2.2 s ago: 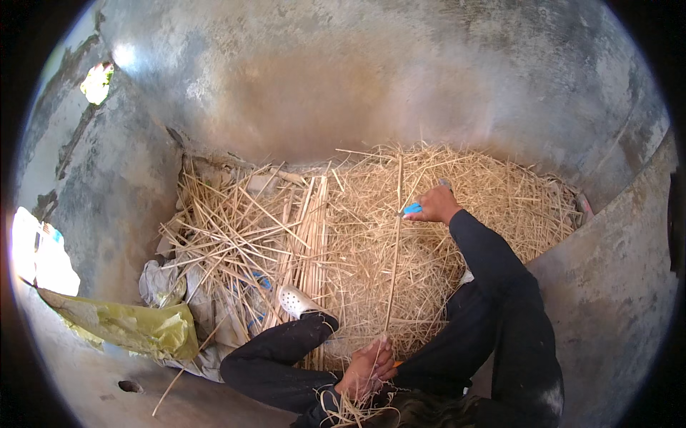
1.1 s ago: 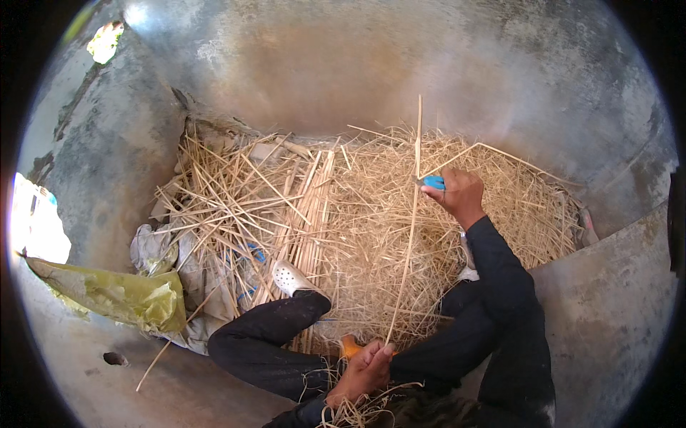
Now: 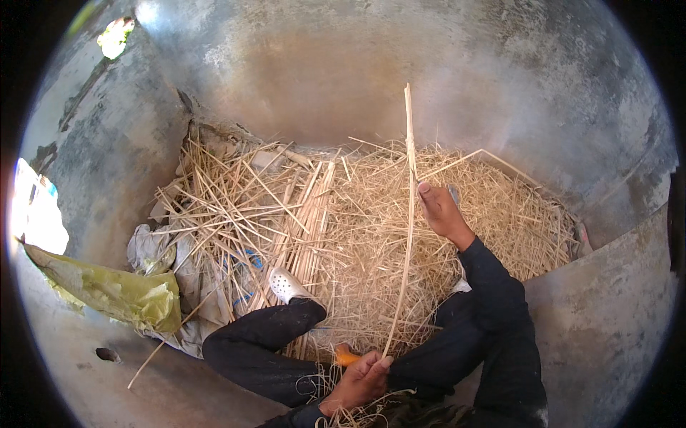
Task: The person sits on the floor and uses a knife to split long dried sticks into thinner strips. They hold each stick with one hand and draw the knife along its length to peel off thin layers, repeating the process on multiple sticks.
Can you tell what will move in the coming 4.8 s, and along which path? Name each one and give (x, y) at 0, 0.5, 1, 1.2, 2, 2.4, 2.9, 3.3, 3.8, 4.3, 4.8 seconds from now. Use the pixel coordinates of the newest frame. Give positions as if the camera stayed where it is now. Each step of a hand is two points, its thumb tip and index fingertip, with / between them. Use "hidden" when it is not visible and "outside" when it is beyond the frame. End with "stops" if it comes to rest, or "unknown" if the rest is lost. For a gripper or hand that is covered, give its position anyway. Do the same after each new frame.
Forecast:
blue utility knife: (427, 201) (423, 198) (424, 199) (414, 212) (440, 206) (439, 197) (469, 169) (456, 169) (435, 186) (424, 198) (427, 224)
long flat bamboo strip: (411, 230) (400, 225) (394, 238) (380, 241) (403, 242) (404, 241) (410, 260) (392, 243) (395, 240) (371, 258) (364, 273)
left hand: (387, 358)/(386, 370) (368, 346)/(367, 359) (353, 338)/(359, 354) (348, 337)/(355, 352) (363, 349)/(367, 363) (363, 349)/(366, 363) (365, 355)/(368, 370) (363, 349)/(363, 359) (358, 338)/(356, 344) (315, 340)/(316, 350) (283, 346)/(284, 360)
right hand: (419, 187)/(425, 208) (423, 178)/(429, 215) (416, 207)/(432, 214) (410, 216)/(422, 220) (413, 207)/(420, 184) (420, 189)/(420, 187) (458, 161)/(452, 174) (446, 159)/(439, 173) (419, 177)/(417, 195) (410, 199)/(409, 214) (411, 233)/(408, 243)

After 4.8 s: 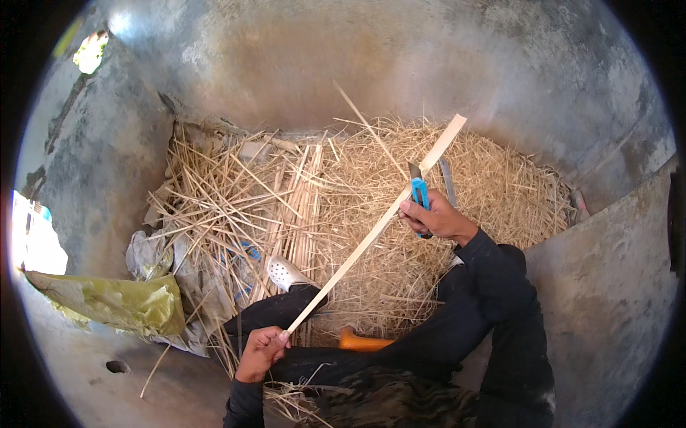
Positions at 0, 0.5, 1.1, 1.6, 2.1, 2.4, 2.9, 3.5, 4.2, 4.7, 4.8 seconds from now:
blue utility knife: (420, 196) (410, 211) (432, 192) (440, 149) (387, 221) (386, 216) (389, 206) (394, 190) (441, 146) stops
long flat bamboo strip: (359, 251) (350, 253) (339, 225) (404, 181) (359, 198) (365, 203) (365, 223) (371, 234) (402, 242) (398, 242) (397, 238)
left hand: (285, 334)/(287, 348) (262, 317)/(258, 330) (285, 292)/(281, 299) (376, 254)/(377, 262) (359, 268)/(366, 279) (356, 280)/(362, 292) (354, 304)/(359, 317) (364, 314)/(368, 327) (372, 337)/(374, 351) (369, 340)/(370, 352) (367, 336)/(367, 347)
right hand: (404, 206)/(401, 217) (400, 225)/(402, 236) (418, 197)/(423, 186) (417, 143)/(409, 152) (376, 227)/(402, 221) (372, 231)/(397, 220) (375, 221)/(405, 209) (382, 200)/(407, 189) (429, 148)/(448, 150) (431, 140)/(449, 154) (433, 136)/(445, 159)

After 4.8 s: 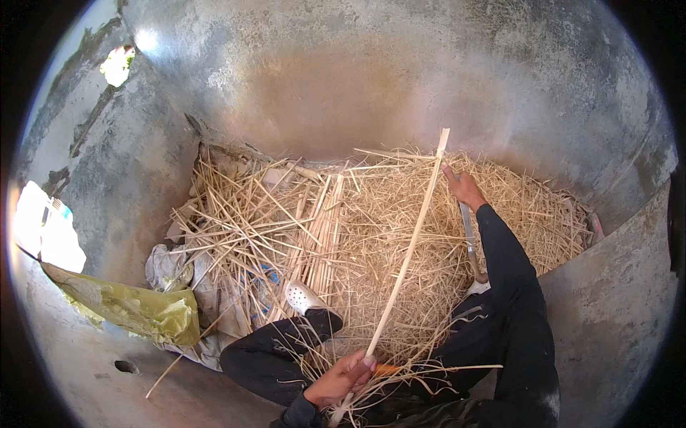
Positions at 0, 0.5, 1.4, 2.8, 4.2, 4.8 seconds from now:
blue utility knife: (454, 177) (448, 194) (492, 153) (393, 251) (378, 265) (393, 243)
long flat bamboo strip: (404, 269) (379, 265) (385, 266) (375, 253) (364, 230) (375, 253)
left hand: (372, 360)/(372, 371) (359, 352)/(361, 363) (347, 358)/(348, 368) (364, 336)/(365, 343) (349, 325)/(344, 329) (355, 340)/(349, 342)
right hand: (442, 168)/(455, 190) (430, 188)/(447, 203) (487, 128)/(479, 139) (378, 261)/(404, 250) (363, 284)/(394, 268) (381, 246)/(406, 245)

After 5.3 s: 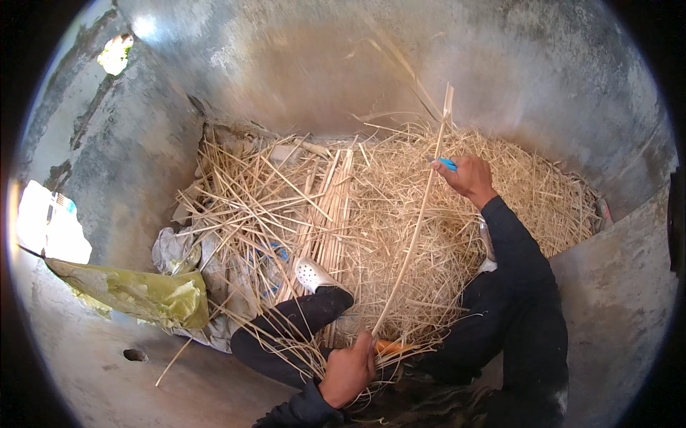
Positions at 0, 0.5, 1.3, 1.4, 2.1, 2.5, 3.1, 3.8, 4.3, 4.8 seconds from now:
blue utility knife: (448, 165) (476, 145) (406, 249) (406, 247) (408, 235) (406, 236) (449, 166) (440, 191) (402, 238) (399, 236)
long flat bamboo strip: (415, 238) (431, 246) (385, 210) (386, 210) (386, 214) (384, 230) (416, 255) (415, 205) (387, 201) (384, 211)
left hand: (372, 347)/(368, 341) (377, 359)/(372, 358) (376, 300)/(380, 308) (376, 301)/(380, 309) (380, 293)/(386, 302) (381, 297)/(388, 307) (392, 345)/(397, 355) (388, 293)/(399, 287) (381, 274)/(390, 271) (376, 285)/(382, 281)
right hand: (432, 167)/(453, 174) (465, 144)/(484, 154) (391, 269)/(417, 250) (392, 264)/(418, 246) (392, 250)/(419, 235) (388, 249)/(415, 239) (434, 163)/(450, 175) (417, 188)/(425, 201) (389, 254)/(419, 237) (385, 250)/(415, 234)

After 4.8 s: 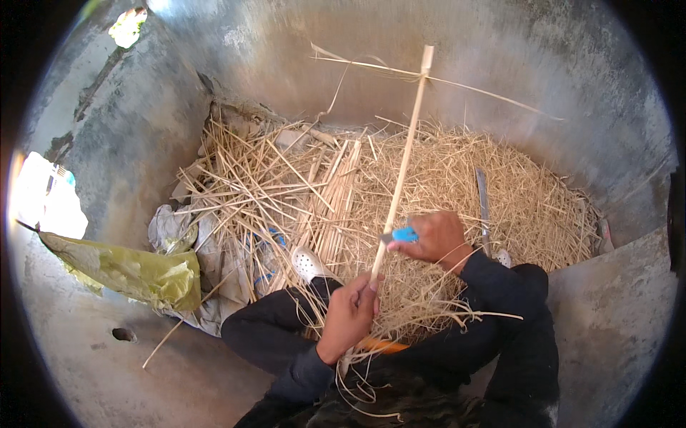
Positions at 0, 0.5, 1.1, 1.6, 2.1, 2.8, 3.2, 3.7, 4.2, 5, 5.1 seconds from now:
blue utility knife: (405, 235) (448, 186) (412, 227) (406, 248) (404, 231) (429, 186) (433, 193) (398, 263) (421, 201) (482, 153) (466, 162)
long flat bamboo strip: (393, 209) (417, 225) (400, 215) (398, 209) (389, 216) (397, 222) (399, 212) (397, 215) (396, 227) (424, 248) (410, 245)
left hand: (378, 284)/(384, 280) (385, 313)/(393, 303) (380, 298)/(378, 272) (375, 297)/(371, 271) (368, 307)/(364, 278) (364, 339)/(363, 309) (367, 332)/(366, 307) (355, 301)/(376, 277) (364, 324)/(371, 299) (372, 352)/(377, 333) (362, 347)/(364, 328)
right hand: (390, 249)/(421, 234) (433, 190)/(443, 195) (396, 242)/(420, 229) (392, 247)/(419, 236) (385, 248)/(419, 235) (418, 181)/(445, 188) (416, 195)/(434, 203) (382, 278)/(414, 260) (404, 212)/(430, 215) (469, 139)/(478, 164) (469, 136)/(473, 173)

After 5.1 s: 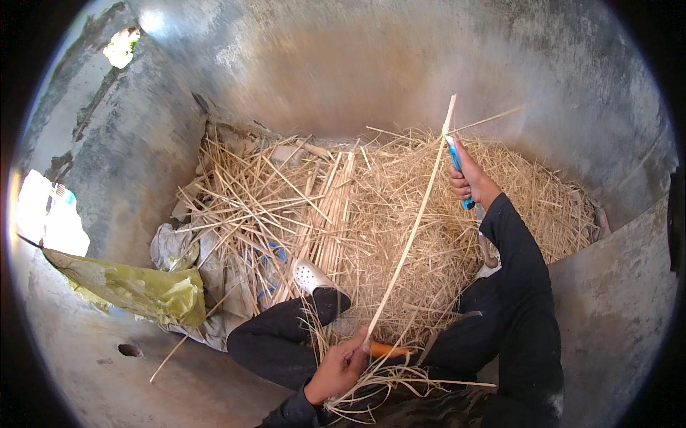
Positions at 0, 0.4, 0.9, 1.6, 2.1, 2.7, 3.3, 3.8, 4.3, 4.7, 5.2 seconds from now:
blue utility knife: (458, 165) (394, 267) (409, 210) (404, 215) (417, 189) (461, 158) (430, 190) (402, 244) (392, 263) (402, 232) (424, 194)
long flat bamboo strip: (407, 248) (381, 212) (385, 228) (375, 233) (385, 237) (422, 241) (394, 240) (380, 240) (381, 238) (378, 251) (382, 226)
left hand: (366, 350)/(367, 332) (369, 299)/(364, 280) (369, 314)/(367, 293) (364, 318)/(359, 295) (366, 342)/(361, 316) (376, 361)/(375, 336) (383, 304)/(390, 307) (373, 305)/(376, 311) (369, 324)/(375, 320) (373, 329)/(378, 321) (367, 323)/(373, 312)
right hand: (459, 139)/(465, 175) (380, 282)/(405, 266) (391, 220)/(419, 221) (387, 227)/(416, 223) (400, 192)/(427, 193) (458, 140)/(455, 169) (414, 190)/(421, 202) (387, 259)/(418, 248) (378, 274)/(409, 258) (386, 243)/(419, 233) (406, 194)/(430, 206)

